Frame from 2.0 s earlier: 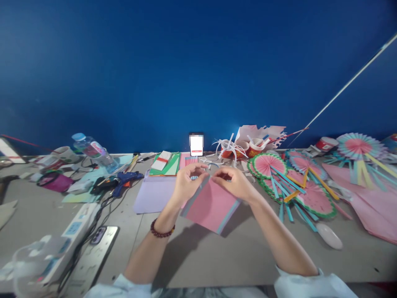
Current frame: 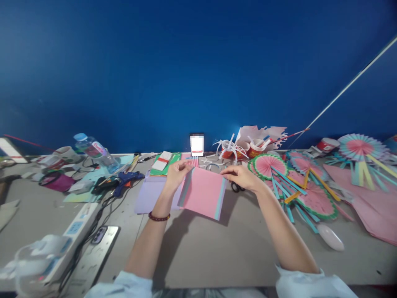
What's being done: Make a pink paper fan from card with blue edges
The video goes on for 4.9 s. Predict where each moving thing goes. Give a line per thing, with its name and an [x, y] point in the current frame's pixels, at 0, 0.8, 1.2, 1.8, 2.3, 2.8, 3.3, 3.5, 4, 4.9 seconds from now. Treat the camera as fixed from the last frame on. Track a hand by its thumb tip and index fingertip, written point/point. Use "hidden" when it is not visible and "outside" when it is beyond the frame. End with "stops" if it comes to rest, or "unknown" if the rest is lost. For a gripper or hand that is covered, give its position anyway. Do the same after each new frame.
pink card with blue edges: [203, 193] [198, 174] [213, 173] [213, 174] [211, 165] [208, 186] [208, 184] [208, 183] [208, 183] [224, 198]
left hand: [194, 165]/[193, 160] [214, 181]/[220, 175] [208, 173]/[213, 171] [203, 172]/[209, 168] [201, 186]/[207, 182] [209, 205]/[212, 203] [211, 196]/[213, 200] [215, 198]/[218, 200] [219, 201]/[220, 201] [224, 176]/[224, 177]
right hand: [223, 176]/[219, 175] [216, 176]/[213, 166] [225, 176]/[220, 169] [230, 170]/[226, 171] [234, 182]/[228, 181] [227, 199]/[223, 200] [225, 194]/[224, 197] [225, 194]/[224, 196] [226, 197]/[224, 195] [226, 173]/[224, 169]

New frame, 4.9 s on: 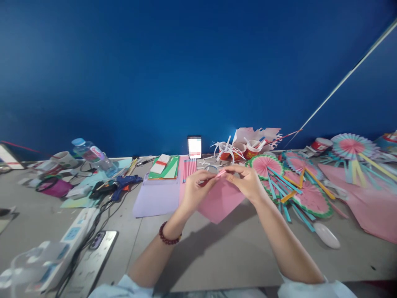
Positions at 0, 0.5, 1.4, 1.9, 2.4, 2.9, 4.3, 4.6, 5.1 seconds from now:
left hand: [219, 178]/[220, 179] [217, 179]/[219, 179] [214, 176]/[216, 176] [215, 178]/[215, 179] [216, 179]/[219, 180] [214, 178]/[217, 180] [212, 181]/[215, 183] [211, 182]/[215, 186] [211, 181]/[213, 181]

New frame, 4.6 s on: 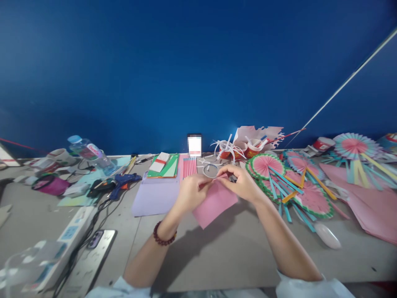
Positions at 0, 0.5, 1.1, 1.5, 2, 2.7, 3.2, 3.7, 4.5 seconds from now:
pink card with blue edges: [214, 202] [215, 198] [212, 195] [213, 201] [214, 199] [211, 199] [212, 193] stops
left hand: [211, 182]/[216, 186] [212, 181]/[214, 181] [209, 179]/[212, 182] [210, 182]/[215, 184] [210, 181]/[213, 183] [209, 182]/[214, 184] [209, 180]/[208, 182] [208, 180]/[208, 183] [211, 179]/[212, 175]

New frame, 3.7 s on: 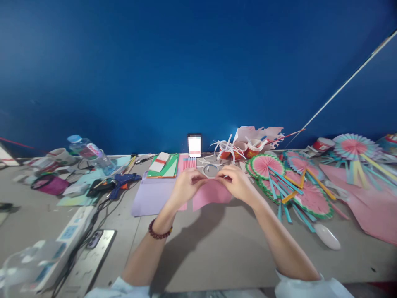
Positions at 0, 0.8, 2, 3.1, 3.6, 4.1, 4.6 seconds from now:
pink card with blue edges: [212, 194] [212, 193] [214, 198] [210, 202] [209, 203] [210, 201] [210, 193]
left hand: [208, 179]/[208, 183] [211, 179]/[212, 175] [211, 177]/[211, 167] [207, 173]/[205, 162] [207, 173]/[205, 167] [206, 176]/[204, 175] [209, 178]/[208, 172]

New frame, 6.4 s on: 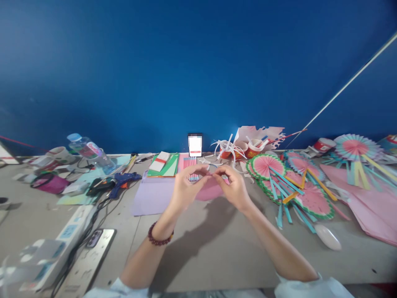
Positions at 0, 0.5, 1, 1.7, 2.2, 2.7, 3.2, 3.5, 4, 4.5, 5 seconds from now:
pink card with blue edges: [210, 188] [206, 189] [203, 190] [206, 190] [197, 177] [207, 183] [204, 188] [207, 189] [211, 188] [212, 175] [209, 188]
left hand: [210, 176]/[210, 167] [199, 169]/[200, 170] [194, 164]/[191, 163] [192, 167]/[190, 165] [218, 181]/[216, 172] [206, 171]/[209, 177] [197, 164]/[198, 168] [196, 164]/[197, 167] [198, 171]/[198, 170] [198, 181]/[203, 180] [202, 203]/[204, 205]
right hand: [215, 174]/[214, 176] [212, 180]/[211, 177] [221, 177]/[218, 175] [223, 174]/[220, 173] [215, 173]/[216, 171] [218, 172]/[213, 169] [222, 175]/[221, 175] [222, 174]/[222, 174] [225, 173]/[224, 173] [227, 176]/[222, 176] [224, 202]/[219, 203]

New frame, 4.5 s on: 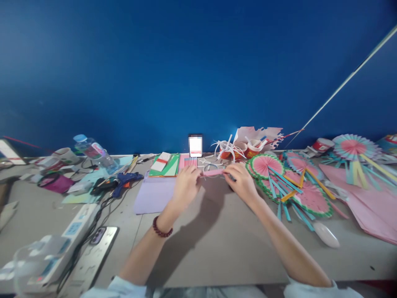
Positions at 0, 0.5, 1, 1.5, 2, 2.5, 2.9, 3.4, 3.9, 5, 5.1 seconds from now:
pink card with blue edges: [212, 173] [209, 186] [208, 185] [209, 183] [209, 183] [212, 183] [220, 187] [212, 190] [215, 194] [211, 203] [210, 202]
left hand: [198, 179]/[203, 178] [202, 201]/[205, 203] [201, 195]/[205, 197] [205, 194]/[206, 195] [204, 195]/[205, 195] [205, 192]/[206, 190] [219, 178]/[222, 175] [212, 176]/[217, 176] [216, 178]/[220, 177] [212, 176]/[218, 178] [211, 176]/[217, 178]
right hand: [226, 174]/[221, 174] [224, 199]/[219, 201] [224, 192]/[221, 195] [224, 191]/[220, 193] [222, 195]/[219, 193] [226, 191]/[221, 188] [226, 175]/[221, 171] [219, 173]/[218, 171] [220, 174]/[218, 175] [218, 173]/[216, 174] [218, 173]/[214, 172]

